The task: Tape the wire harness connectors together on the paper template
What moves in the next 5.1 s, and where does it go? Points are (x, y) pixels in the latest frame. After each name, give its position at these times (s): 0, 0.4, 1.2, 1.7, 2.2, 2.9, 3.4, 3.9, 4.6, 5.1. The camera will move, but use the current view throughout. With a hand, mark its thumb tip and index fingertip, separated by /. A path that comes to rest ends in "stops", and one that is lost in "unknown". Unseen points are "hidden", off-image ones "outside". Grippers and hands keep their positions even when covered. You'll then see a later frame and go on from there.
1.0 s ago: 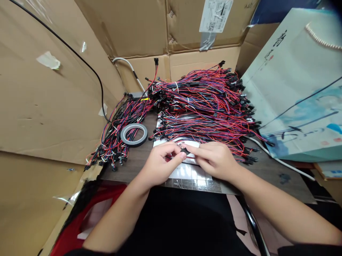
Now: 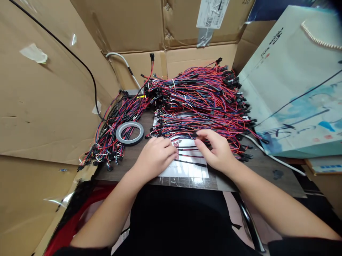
left hand: (177, 153)/(175, 153) (180, 150)/(177, 150) (183, 155)/(181, 155) (183, 155)/(180, 155) (206, 157)/(203, 155) (207, 155)/(204, 157) (207, 156)/(207, 157) (207, 155)/(208, 157) (210, 156)/(208, 157) (210, 155)/(208, 156)
right hand: (197, 144)/(196, 138) (190, 150)/(187, 133) (191, 154)/(181, 138) (214, 156)/(204, 142) (216, 156)/(208, 142) (217, 158)/(216, 155) (214, 156)/(214, 154) (214, 155)/(215, 154) (214, 155)/(214, 154) (217, 155)/(216, 146)

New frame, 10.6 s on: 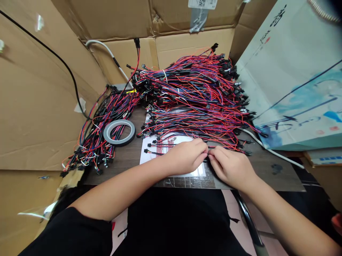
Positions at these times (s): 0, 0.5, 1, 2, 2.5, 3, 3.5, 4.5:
red and black wire harness: (185, 154) (185, 154) (185, 154) (122, 83) (104, 103) hidden hidden hidden
red and black wire harness: (168, 144) (168, 144) (168, 144) (168, 144) (168, 144) (168, 144) (168, 144) (178, 131)
left hand: (206, 155)/(205, 155) (206, 155)/(208, 153) (205, 157)/(204, 157) (100, 113)/(103, 114) (107, 112)/(103, 106) (177, 136)/(173, 112) (173, 140)/(167, 126) (173, 136)/(171, 115)
right hand: (211, 157)/(210, 155) (211, 156)/(212, 155) (210, 157)/(212, 157) (217, 152)/(220, 135) (215, 152)/(209, 141) (181, 126)/(178, 115) (178, 113)/(180, 108) (192, 135)/(183, 122)

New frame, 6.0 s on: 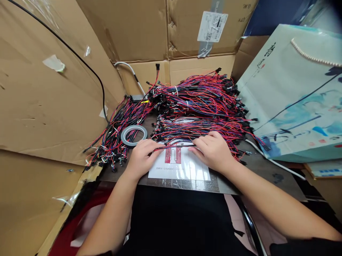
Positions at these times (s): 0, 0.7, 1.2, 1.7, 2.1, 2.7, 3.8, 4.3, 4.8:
red and black wire harness: (179, 146) (178, 148) (178, 155) (180, 155) (179, 155) (190, 155) stops
red and black wire harness: hidden hidden hidden hidden hidden hidden (191, 105) (208, 42) (189, 164)
left hand: (161, 150)/(164, 147) (157, 148)/(159, 146) (163, 154)/(165, 155) (167, 154)/(171, 152) (170, 157)/(170, 156) (167, 143)/(166, 146) (171, 84)/(168, 89) (167, 23)/(159, 42) (167, 150)/(168, 151)
right hand: (192, 147)/(196, 146) (200, 148)/(197, 150) (195, 169)/(197, 170) (193, 161)/(192, 157) (193, 158)/(193, 157) (205, 142)/(202, 141) (213, 134)/(211, 124) (219, 139)/(213, 124) (305, 164)/(258, 142)

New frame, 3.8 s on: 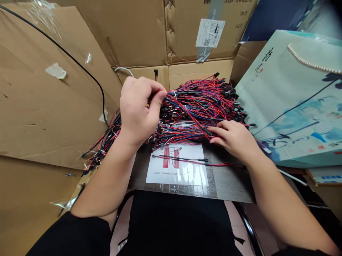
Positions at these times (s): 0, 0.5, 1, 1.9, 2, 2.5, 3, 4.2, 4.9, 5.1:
red and black wire harness: (187, 112) (200, 55) (186, 170) (187, 170) (187, 172) (186, 170) (184, 171) (191, 164) (180, 175) (188, 169)
left hand: (167, 92)/(164, 96) (158, 39)/(153, 54) (163, 156)/(165, 157) (163, 168)/(166, 167) (160, 169)/(163, 168) (163, 170)/(162, 169) (162, 170)/(162, 170) (181, 168)/(184, 165) (168, 179)/(165, 181) (179, 175)/(174, 174)
right hand: (211, 139)/(210, 129) (217, 144)/(211, 129) (302, 172)/(255, 149) (218, 179)/(211, 174) (222, 179)/(216, 175) (225, 171)/(222, 170) (221, 172)/(222, 172) (221, 166)/(219, 164) (221, 162)/(220, 161) (217, 166)/(215, 163)

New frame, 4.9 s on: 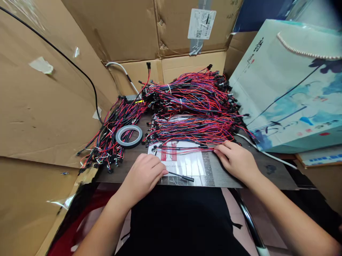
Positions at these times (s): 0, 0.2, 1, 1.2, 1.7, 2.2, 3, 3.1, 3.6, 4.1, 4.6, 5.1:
black tape roll: (129, 136) (129, 136) (130, 137) (126, 128) (197, 155) (200, 137) (194, 140) (195, 140) (196, 141) (196, 142) (204, 139) (208, 138)
red and black wire harness: (177, 167) (185, 161) (179, 161) stops
left hand: (166, 171)/(163, 173) (176, 166)/(171, 167) (138, 145)/(135, 142) (133, 139)/(132, 136) (190, 163)/(196, 159) (186, 142)/(193, 131) (182, 138)/(181, 138) (182, 139)/(179, 140) (176, 135)/(176, 138) (183, 135)/(178, 143) (179, 132)/(171, 142) (176, 135)/(190, 134)
right hand: (216, 152)/(216, 151) (213, 156)/(212, 153) (219, 159)/(211, 151) (218, 159)/(209, 150) (202, 164)/(203, 148) (198, 143)/(205, 136) (192, 144)/(199, 139) (191, 145)/(199, 140) (193, 145)/(200, 140) (193, 148)/(201, 141) (206, 145)/(211, 135) (221, 146)/(214, 137)

